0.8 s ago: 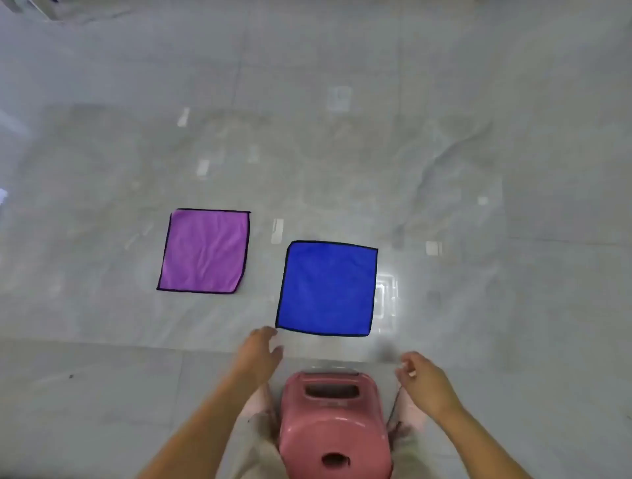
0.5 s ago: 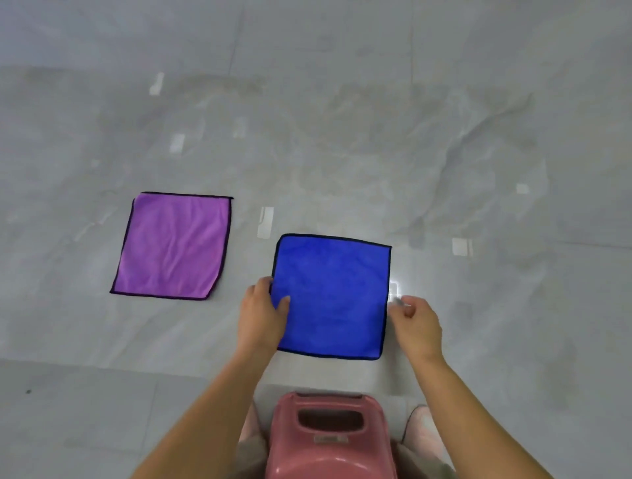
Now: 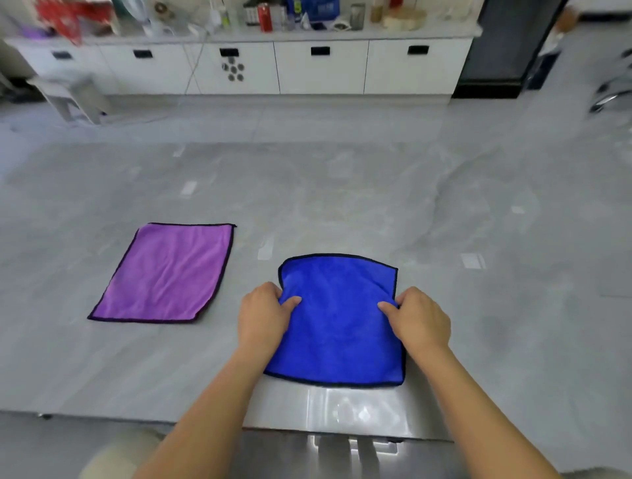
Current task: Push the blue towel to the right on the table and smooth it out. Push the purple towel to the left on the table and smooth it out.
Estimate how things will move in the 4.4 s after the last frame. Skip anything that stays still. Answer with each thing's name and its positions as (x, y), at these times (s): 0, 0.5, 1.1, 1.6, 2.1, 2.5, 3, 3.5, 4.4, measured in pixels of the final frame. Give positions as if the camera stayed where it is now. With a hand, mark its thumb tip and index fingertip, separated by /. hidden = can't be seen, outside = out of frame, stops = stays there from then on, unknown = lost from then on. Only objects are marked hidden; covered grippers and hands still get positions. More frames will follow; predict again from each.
blue towel: (337, 320) (330, 329) (396, 314) (430, 270) (443, 239) (496, 233) (496, 233) hidden hidden
purple towel: (170, 273) (170, 273) (170, 273) (170, 273) (170, 273) (170, 273) (206, 269) (193, 258) (40, 223)
left hand: (296, 293)/(278, 302) (292, 313)/(268, 306) (351, 287)/(344, 287) (415, 247)/(399, 223) (467, 229)/(443, 199) (432, 234)/(413, 203) (168, 267)/(140, 253) (120, 245)/(112, 235) outside
right hand: (383, 298)/(403, 304) (368, 309)/(393, 317) (463, 285)/(464, 298) (507, 243)/(502, 228) (496, 229)/(515, 204) (464, 242)/(481, 216) (233, 264)/(248, 267) (195, 243)/(203, 239) (29, 232)/(29, 210)

